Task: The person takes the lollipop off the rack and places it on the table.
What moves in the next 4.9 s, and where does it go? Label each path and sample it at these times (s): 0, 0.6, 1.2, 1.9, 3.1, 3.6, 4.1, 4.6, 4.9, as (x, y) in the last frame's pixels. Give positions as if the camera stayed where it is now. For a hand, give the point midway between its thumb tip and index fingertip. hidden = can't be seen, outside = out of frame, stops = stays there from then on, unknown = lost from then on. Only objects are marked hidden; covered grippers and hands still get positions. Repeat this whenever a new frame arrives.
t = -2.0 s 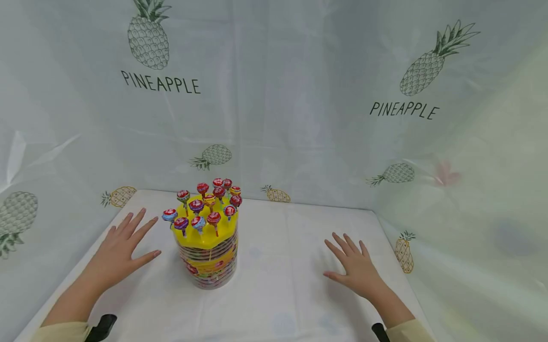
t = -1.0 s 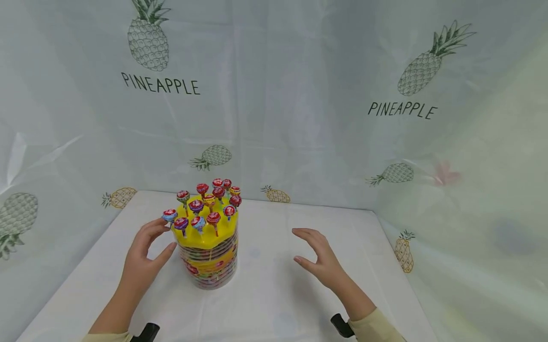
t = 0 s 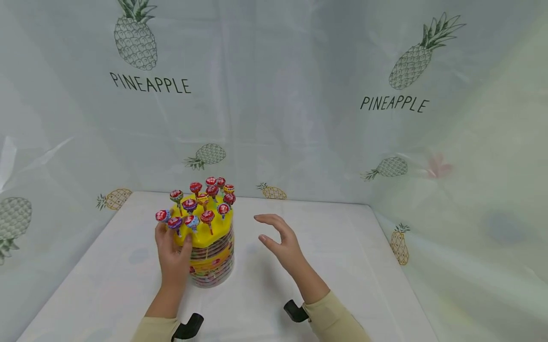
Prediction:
red lollipop with green stick: (221, 182) (221, 182) (221, 182) (226, 185) (252, 192) (257, 218) (261, 233) (260, 241) (259, 241)
left hand: (184, 226) (188, 225) (193, 224) stops
right hand: (258, 228) (246, 217) (240, 185) (233, 185) (252, 190) (257, 218) (262, 234) (261, 241) (260, 241)

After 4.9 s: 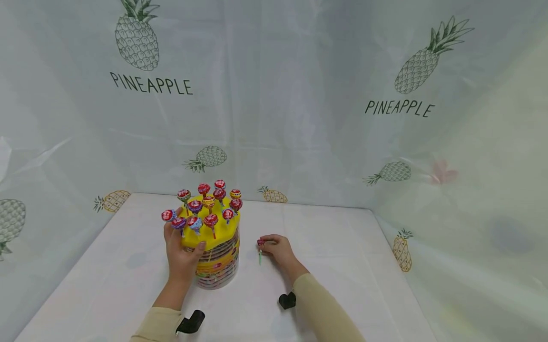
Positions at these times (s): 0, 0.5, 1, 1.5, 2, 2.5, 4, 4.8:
right hand: (261, 246) (260, 248) (259, 249) (259, 248) (261, 247) (260, 229) (237, 195) (239, 194)

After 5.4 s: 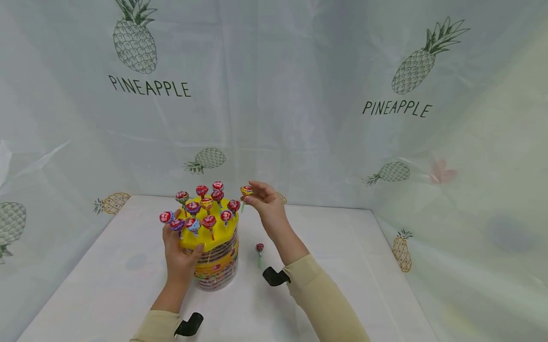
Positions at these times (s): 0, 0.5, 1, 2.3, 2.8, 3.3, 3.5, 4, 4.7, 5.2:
orange lollipop with green stick: (247, 193) (256, 207) (262, 223) (270, 247) stops
right hand: (246, 191) (256, 205) (262, 223) (271, 247) stops

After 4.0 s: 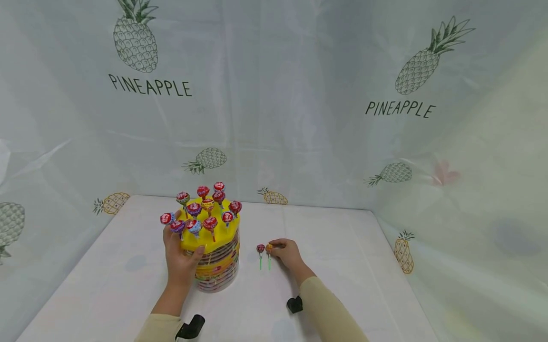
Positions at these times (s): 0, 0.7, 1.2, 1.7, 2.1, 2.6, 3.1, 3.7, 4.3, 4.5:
right hand: (269, 251) (269, 251) (269, 251) (270, 250) (270, 250) (269, 249) (270, 235) (250, 217) (236, 210) (234, 208)

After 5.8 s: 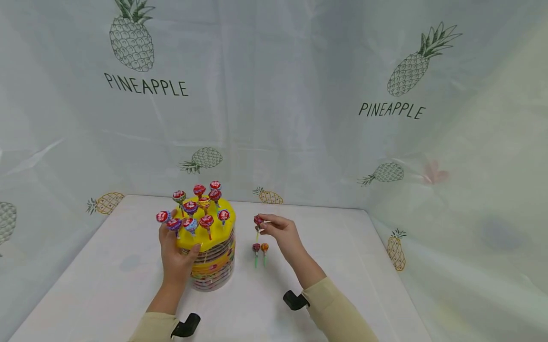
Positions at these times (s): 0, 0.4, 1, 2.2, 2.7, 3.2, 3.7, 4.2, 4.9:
dark red lollipop with yellow stick: (259, 222) (265, 230) (274, 238) (272, 248) stops
right hand: (259, 222) (266, 229) (275, 238) (273, 248) (272, 248) (273, 248) (273, 248) (274, 232) (248, 205)

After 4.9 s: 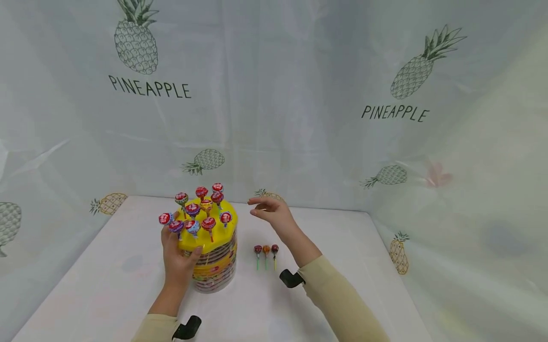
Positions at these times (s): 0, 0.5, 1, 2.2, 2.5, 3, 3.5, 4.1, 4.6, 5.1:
light blue and red lollipop: (218, 188) (218, 188) (217, 187) (222, 186) (232, 185) (257, 199) (274, 216) (285, 235) (285, 247) (287, 251)
right hand: (250, 207) (231, 197) (220, 191) (221, 188) (232, 185) (257, 199) (273, 216) (284, 234) (286, 246) (286, 249)

